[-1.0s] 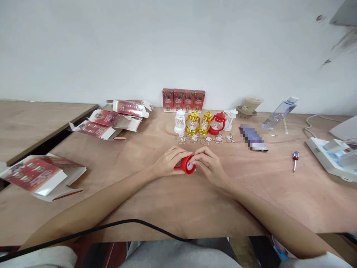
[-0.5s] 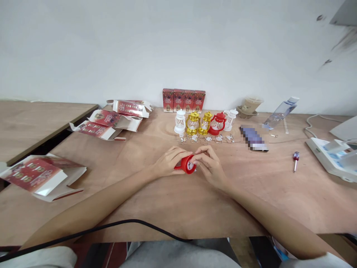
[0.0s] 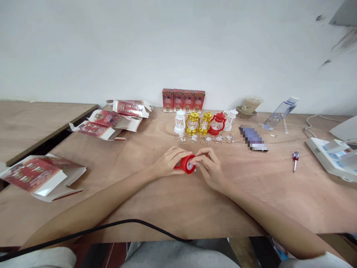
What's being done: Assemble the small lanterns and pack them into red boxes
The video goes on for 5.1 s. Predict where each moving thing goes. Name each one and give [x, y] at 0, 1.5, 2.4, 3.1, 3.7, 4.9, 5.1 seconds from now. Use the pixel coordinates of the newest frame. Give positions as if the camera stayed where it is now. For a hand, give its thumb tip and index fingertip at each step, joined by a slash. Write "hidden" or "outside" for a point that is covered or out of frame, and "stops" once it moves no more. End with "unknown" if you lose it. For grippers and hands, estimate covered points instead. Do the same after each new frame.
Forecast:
left hand: [189, 172]/[192, 154] [188, 173]/[192, 156] [188, 173]/[193, 157] [188, 169]/[187, 155] [187, 163]/[182, 152] [185, 170]/[188, 155] [185, 169]/[188, 155]

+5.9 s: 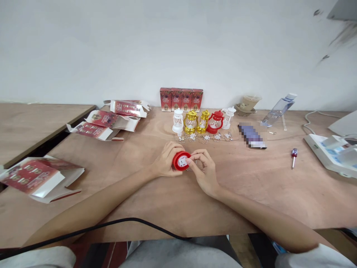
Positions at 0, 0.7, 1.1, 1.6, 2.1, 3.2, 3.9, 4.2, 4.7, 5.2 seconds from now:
red plastic lantern: [179, 160] [179, 159] [179, 159] [180, 160] [181, 163] [180, 161] [174, 149] [173, 145] [175, 147] [176, 148]
left hand: [185, 167]/[186, 153] [185, 168]/[186, 152] [185, 167]/[186, 152] [186, 169]/[186, 153] [187, 174]/[187, 155] [187, 169]/[186, 153] [180, 153]/[175, 139] [179, 149]/[173, 136] [180, 151]/[176, 139] [180, 150]/[176, 140]
right hand: [188, 158]/[189, 163] [188, 159]/[189, 162] [188, 159]/[189, 163] [186, 161]/[192, 163] [184, 162]/[187, 158] [184, 166]/[188, 159] [191, 163]/[189, 160] [192, 171]/[190, 167] [191, 172]/[190, 167] [193, 169]/[195, 168]

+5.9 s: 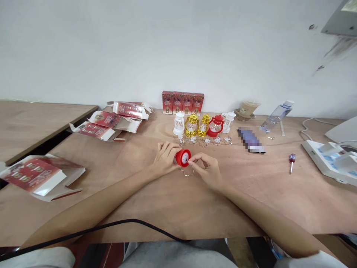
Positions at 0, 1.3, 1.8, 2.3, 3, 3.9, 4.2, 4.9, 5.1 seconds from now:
red plastic lantern: [181, 157] [181, 158] [181, 159] [181, 159] [182, 161] [181, 162] stops
small white battery cover: [188, 161] [187, 163] [187, 163] [187, 163] [187, 165] [185, 170] stops
left hand: [187, 161]/[181, 151] [186, 162]/[182, 153] [186, 162]/[182, 153] [186, 163]/[183, 153] [185, 164]/[182, 154] [184, 165]/[183, 154] [184, 165]/[184, 155] stops
right hand: [190, 163]/[190, 163] [190, 164]/[189, 167] [190, 165]/[188, 168] [190, 165]/[188, 167] [189, 167]/[189, 170] [188, 171]/[188, 176] stops

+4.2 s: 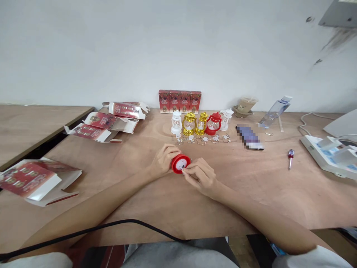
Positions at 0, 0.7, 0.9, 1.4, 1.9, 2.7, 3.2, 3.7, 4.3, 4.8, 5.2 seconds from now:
right hand: [185, 170]/[186, 175] [184, 172]/[183, 175] [186, 170]/[184, 174] [186, 170]/[184, 174] [187, 167]/[185, 169] [186, 170]/[184, 173] [186, 171]/[183, 174] [185, 170]/[183, 174] [187, 168]/[184, 171] [185, 167]/[184, 169] [188, 163]/[187, 163]

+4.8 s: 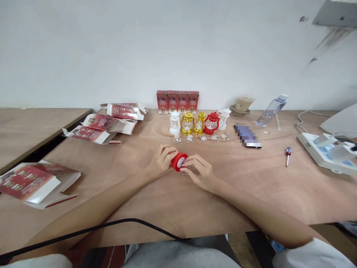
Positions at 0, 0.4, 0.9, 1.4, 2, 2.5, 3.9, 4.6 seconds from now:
red plastic lantern: [177, 161] [178, 161] [177, 162] [171, 150] [166, 139] [168, 152] [176, 157] [176, 158]
thin wire lantern handle: [184, 174] [184, 174] [184, 174] [184, 174] [180, 163] [198, 153] [197, 152] [196, 153]
right hand: [184, 167]/[183, 169] [187, 163]/[186, 162] [187, 166]/[182, 166] [185, 174]/[185, 170] [187, 167]/[190, 173] [199, 149]/[202, 153] [196, 146]/[200, 152] [193, 148]/[194, 150]

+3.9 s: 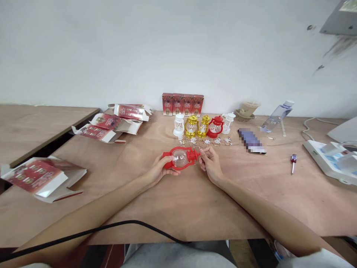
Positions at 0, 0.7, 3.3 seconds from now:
red plastic lantern: [180, 159] [180, 160] [188, 156]
right hand: [199, 149]/[203, 155] [197, 150]/[197, 153] [197, 158]/[201, 149]

